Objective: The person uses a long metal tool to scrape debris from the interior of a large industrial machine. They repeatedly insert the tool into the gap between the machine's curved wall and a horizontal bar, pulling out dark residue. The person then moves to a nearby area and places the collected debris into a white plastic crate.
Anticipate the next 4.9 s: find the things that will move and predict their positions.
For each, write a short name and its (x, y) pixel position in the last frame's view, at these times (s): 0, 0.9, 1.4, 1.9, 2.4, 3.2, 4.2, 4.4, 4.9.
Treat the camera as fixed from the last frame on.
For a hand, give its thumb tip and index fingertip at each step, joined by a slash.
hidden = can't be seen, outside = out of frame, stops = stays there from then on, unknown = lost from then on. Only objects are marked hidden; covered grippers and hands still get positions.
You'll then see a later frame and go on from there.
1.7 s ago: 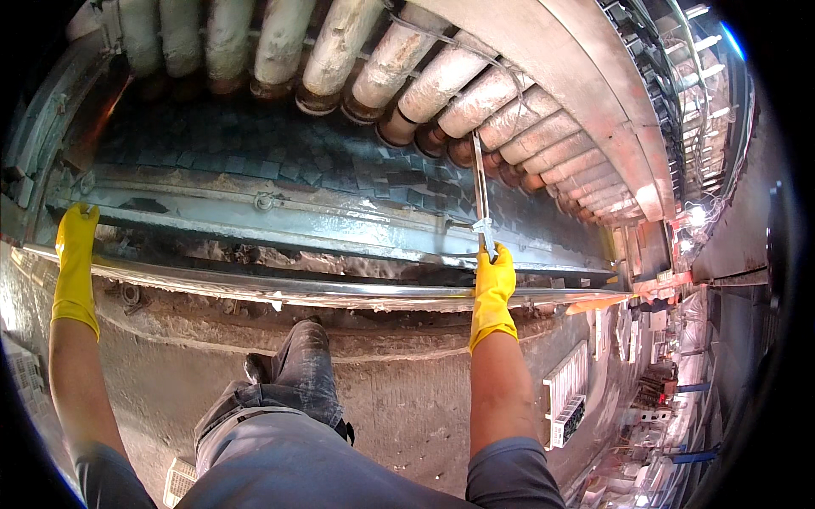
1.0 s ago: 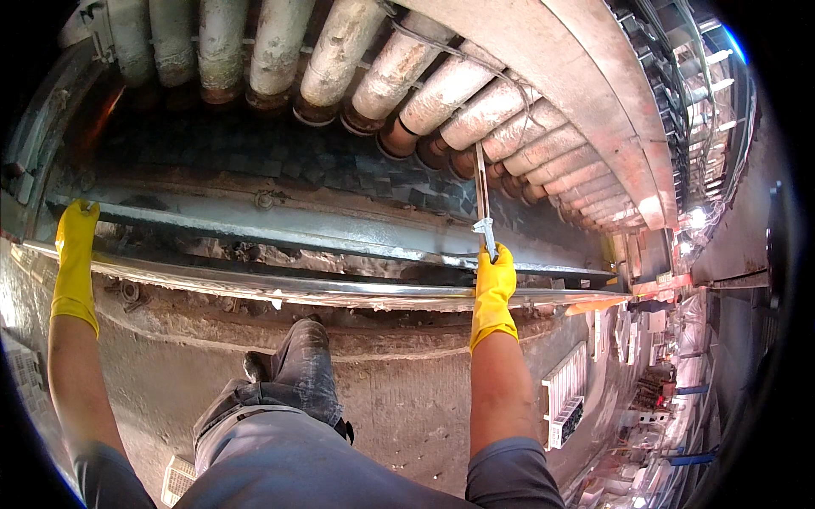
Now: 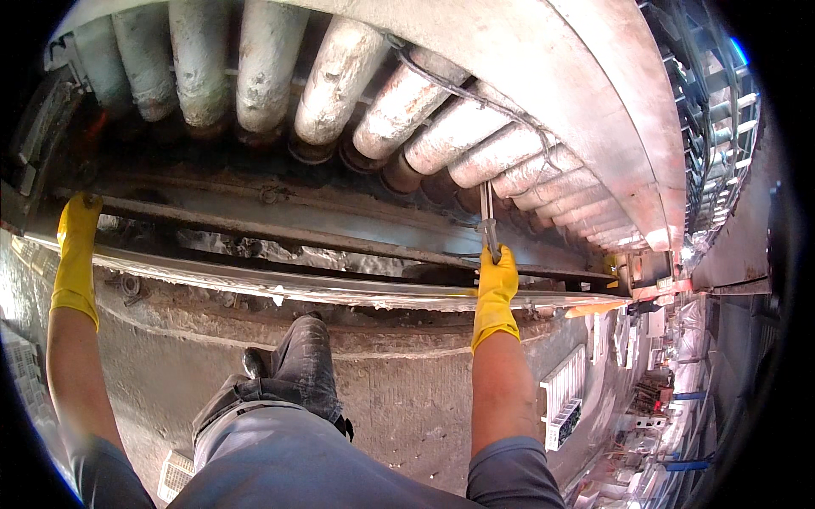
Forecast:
metal vernier caliper: (492, 238) (492, 233) (493, 260) (492, 265) (494, 287) (493, 308) (494, 283) (493, 274) (494, 264)
left hand: (95, 198)/(86, 198) (96, 190)/(88, 191) (88, 224)/(82, 223) (87, 232)/(81, 232) (86, 260)/(77, 257) (85, 286)/(77, 283) (86, 256)/(77, 252) (84, 245)/(75, 244) (88, 233)/(80, 230)
right hand: (485, 248)/(495, 247) (485, 243)/(495, 241) (487, 271)/(497, 268) (485, 277)/(493, 274) (485, 299)/(495, 294) (485, 320)/(494, 313) (486, 295)/(495, 291) (485, 287)/(495, 282) (487, 275)/(495, 272)

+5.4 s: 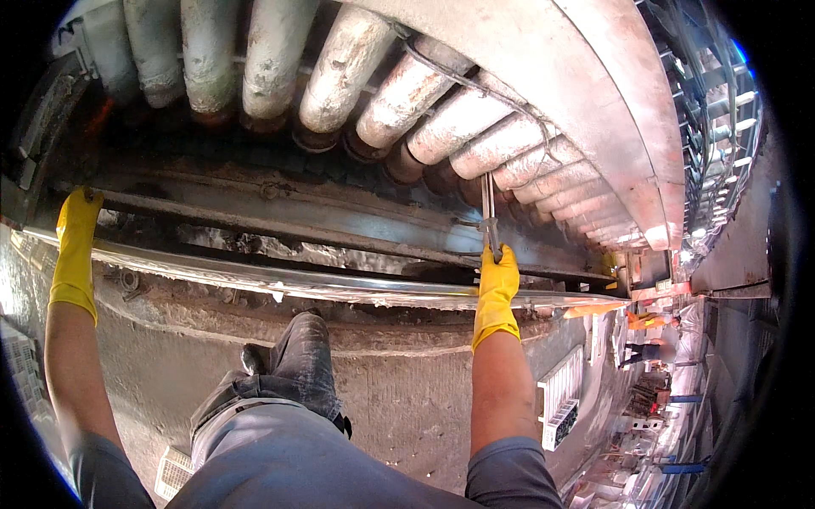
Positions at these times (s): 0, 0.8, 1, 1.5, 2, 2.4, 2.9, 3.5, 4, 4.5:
metal vernier caliper: (494, 238) (493, 215) (494, 223) (494, 249) (495, 257) (495, 273) (495, 291) (495, 310) (495, 303) (496, 279)
left hand: (95, 193)/(86, 191) (106, 164)/(96, 164) (104, 175)/(94, 176) (93, 207)/(82, 205) (91, 218)/(83, 217) (87, 239)/(79, 237) (85, 261)/(76, 258) (85, 286)/(76, 281) (84, 276)/(76, 272) (88, 245)/(79, 242)
right hand: (487, 247)/(497, 246) (487, 223)/(495, 223) (487, 233)/(495, 232) (487, 260)/(497, 258) (487, 268)/(495, 266) (486, 284)/(496, 280) (485, 302)/(495, 297) (485, 320)/(494, 314) (486, 313)/(495, 307) (487, 290)/(497, 286)

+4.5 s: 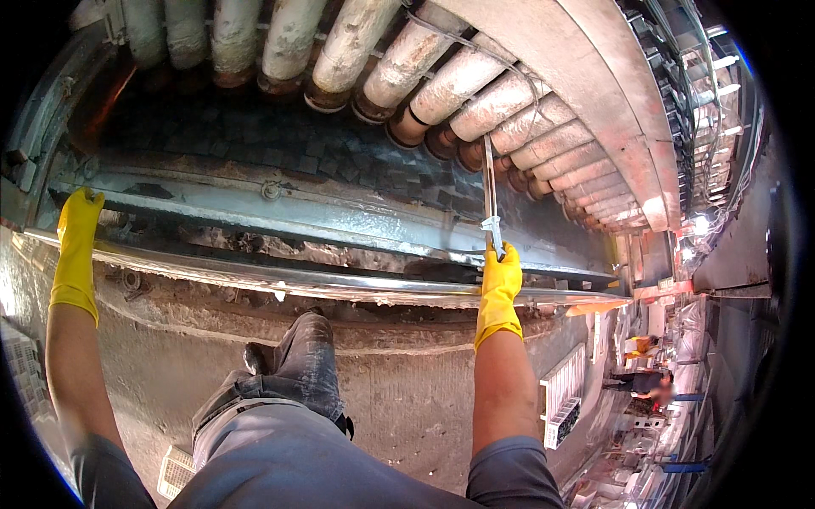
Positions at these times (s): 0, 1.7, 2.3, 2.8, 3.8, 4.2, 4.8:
metal vernier caliper: (497, 237) (494, 191) (491, 174) (491, 198) (493, 224) (495, 237) (495, 255)
left hand: (97, 195)/(88, 194) (118, 135)/(107, 137) (127, 117)/(117, 121) (112, 148)/(101, 151) (101, 181)/(93, 183) (97, 198)/(89, 198) (93, 220)/(85, 219)
right hand: (489, 247)/(498, 245) (488, 196)/(496, 196) (486, 182)/(495, 182) (486, 207)/(496, 208) (487, 234)/(495, 233) (487, 248)/(498, 246) (486, 266)/(497, 263)

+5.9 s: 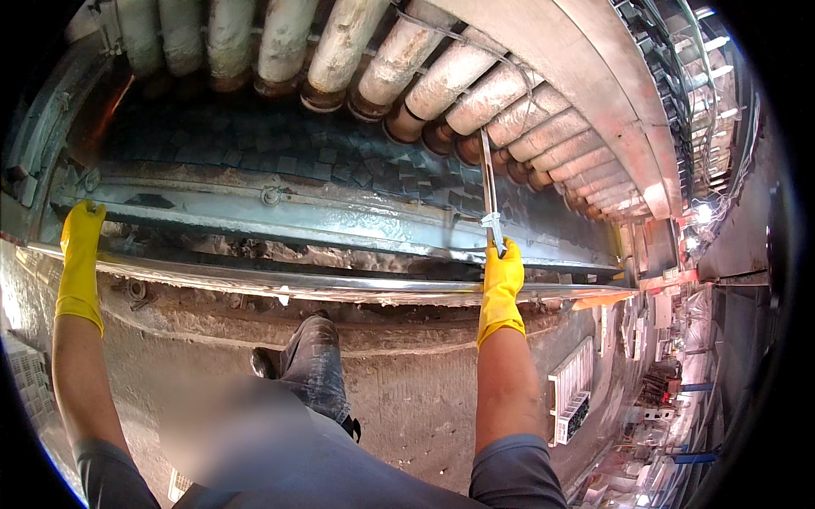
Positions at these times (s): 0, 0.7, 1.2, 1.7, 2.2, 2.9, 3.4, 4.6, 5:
metal vernier caliper: (497, 233) (496, 221) (494, 198) (491, 185) (491, 176) (494, 193) (492, 207) (498, 245) (499, 253)
left hand: (98, 206)/(90, 208) (102, 189)/(94, 191) (111, 162)/(100, 166) (118, 145)/(107, 150) (122, 135)/(111, 140) (116, 153)/(106, 157) (106, 175)/(98, 179) (96, 222)/(87, 221) (95, 231)/(87, 230)
right hand: (489, 244)/(498, 242) (489, 228)/(498, 227) (488, 207)/(498, 207) (487, 193)/(495, 194) (486, 182)/(495, 182) (489, 199)/(498, 200) (487, 217)/(497, 216) (490, 256)/(499, 254) (491, 263)/(499, 260)

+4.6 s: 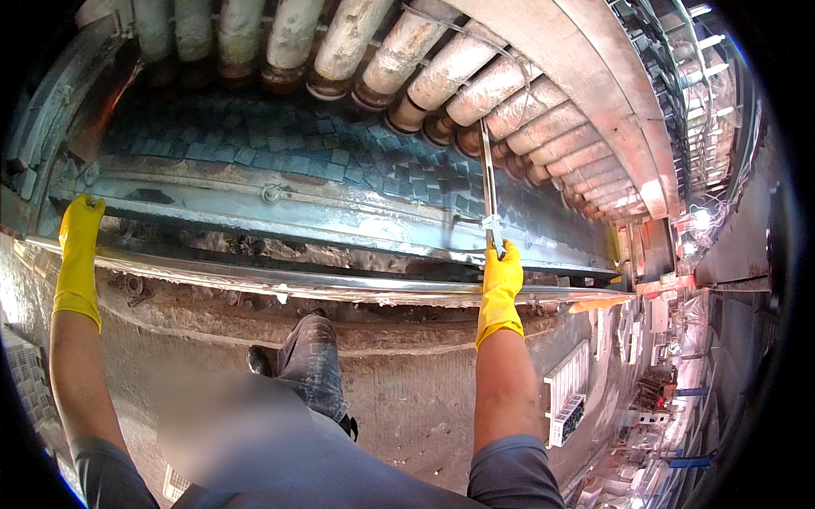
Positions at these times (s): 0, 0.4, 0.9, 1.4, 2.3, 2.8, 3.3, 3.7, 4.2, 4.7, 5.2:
metal vernier caliper: (497, 234) (498, 242) (497, 240) (499, 218) (493, 192) (491, 174) (494, 177) (498, 184) (494, 194) (494, 208) (493, 227)
left hand: (98, 200)/(89, 200) (97, 209)/(88, 208) (98, 207)/(88, 206) (104, 176)/(93, 177) (113, 142)/(104, 143) (120, 123)/(115, 127) (159, 98)/(148, 109) (148, 125)/(137, 130) (136, 145)/(124, 142) (129, 169)/(119, 166) (127, 194)/(119, 186)
right hand: (489, 245)/(498, 243) (490, 252)/(498, 250) (489, 248)/(500, 244) (492, 227)/(499, 225) (488, 201)/(497, 201) (490, 180)/(501, 177) (489, 175)/(501, 180) (492, 188)/(503, 186) (489, 200)/(501, 201) (489, 214)/(500, 213) (486, 234)/(496, 231)

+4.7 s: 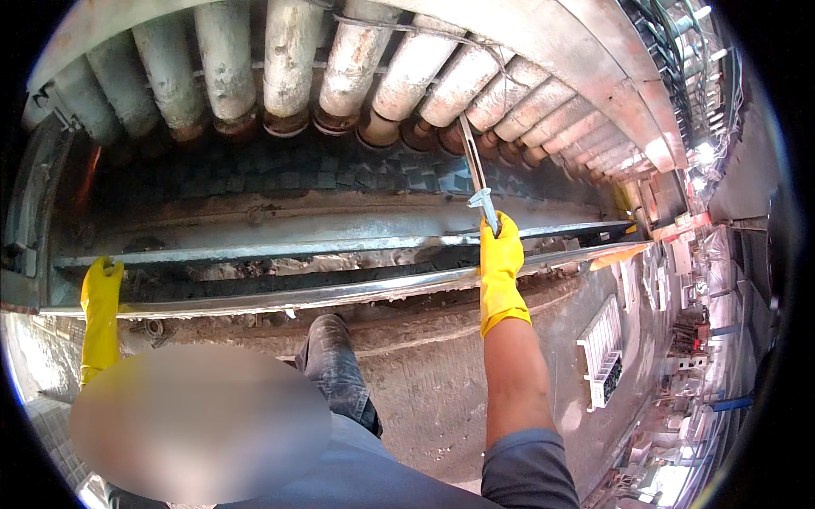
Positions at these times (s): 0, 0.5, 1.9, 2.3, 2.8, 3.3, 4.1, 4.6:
metal vernier caliper: (489, 211) (491, 231) (497, 354) (486, 468) hidden hidden (600, 373) (586, 386)
left hand: (115, 263)/(106, 260) (121, 288)/(113, 280) (455, 312)/(439, 293) (427, 303)/(427, 266) (475, 286)/(502, 268) (590, 262)/(604, 247) (588, 224)/(588, 211) (623, 233)/(627, 224)
right hand: (484, 220)/(497, 214) (485, 241)/(496, 234) (488, 366)/(478, 364) (485, 467)/(475, 472) (494, 450)/(487, 452) (534, 436)/(530, 438) (598, 377)/(596, 377) (588, 383)/(584, 386)

